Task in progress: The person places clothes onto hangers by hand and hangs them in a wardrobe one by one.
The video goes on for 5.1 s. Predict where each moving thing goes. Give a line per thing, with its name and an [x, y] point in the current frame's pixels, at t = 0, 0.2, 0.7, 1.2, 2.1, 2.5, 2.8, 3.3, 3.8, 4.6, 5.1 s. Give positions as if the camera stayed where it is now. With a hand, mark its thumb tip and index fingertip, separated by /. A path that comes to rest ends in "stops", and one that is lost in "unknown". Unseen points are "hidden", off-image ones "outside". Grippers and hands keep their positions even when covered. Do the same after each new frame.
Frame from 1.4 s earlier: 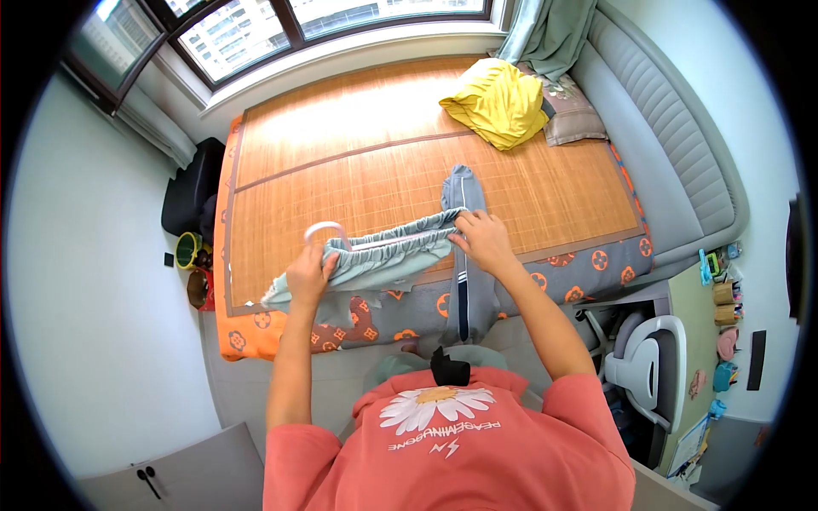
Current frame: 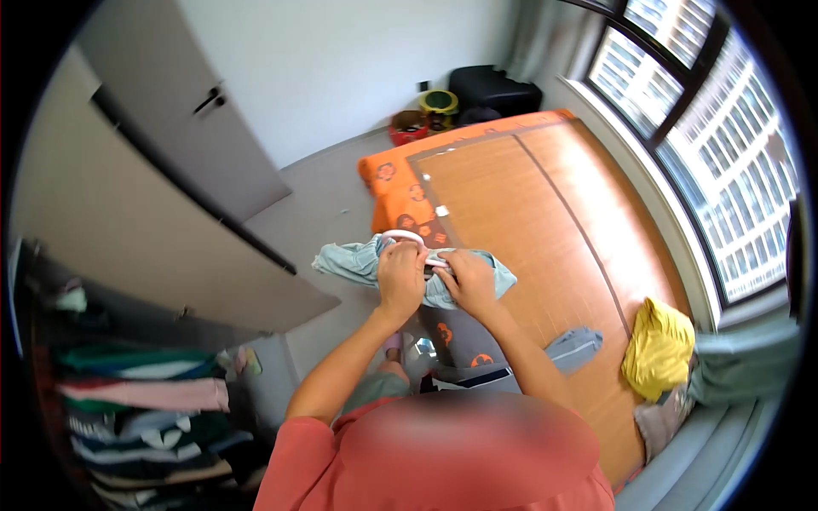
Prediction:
light blue-green shorts: [415, 273] [351, 308] [216, 364] [153, 357] [72, 345] [79, 347] [75, 358] stops
pink hanger: [415, 253] [337, 279] [167, 352] [111, 339] [44, 342] [51, 346] [53, 365] [51, 357] stops
left hand: [427, 254]/[422, 252] [345, 273]/[343, 276] [164, 339]/[170, 336] [109, 351]/[107, 348] [85, 374]/[82, 372] [85, 366]/[71, 363] [83, 382]/[68, 381] [85, 353]/[69, 344] [87, 338]/[75, 332] [88, 342]/[77, 335] [98, 334]/[81, 328]
right hand: [436, 269]/[441, 257] [369, 293]/[369, 276] [224, 354]/[223, 338] [148, 340]/[151, 334] [51, 339]/[58, 334] [63, 348]/[65, 341] [68, 377]/[69, 369] [71, 330]/[68, 327] [69, 309]/[58, 302] [77, 313]/[60, 307] [126, 314]/[103, 311]

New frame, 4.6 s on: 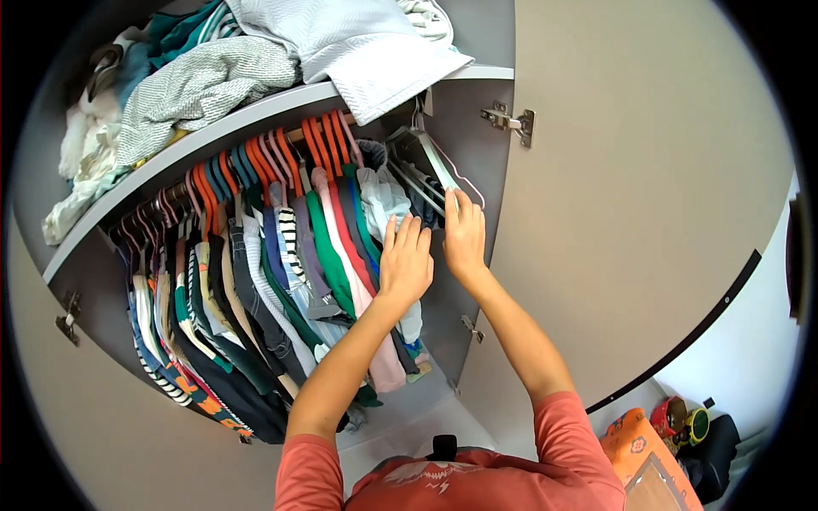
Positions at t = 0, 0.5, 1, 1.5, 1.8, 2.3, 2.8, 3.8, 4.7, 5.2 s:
mint green hanger: [432, 169] [458, 218] [510, 394] outside outside hidden hidden outside outside hidden
left hand: [426, 252]/[427, 229] [450, 279]/[446, 246] [535, 368]/[534, 326] outside/[619, 505] outside unknown
right hand: [453, 219]/[452, 188] [494, 325]/[494, 297] [527, 469]/[532, 459] outside outside unknown

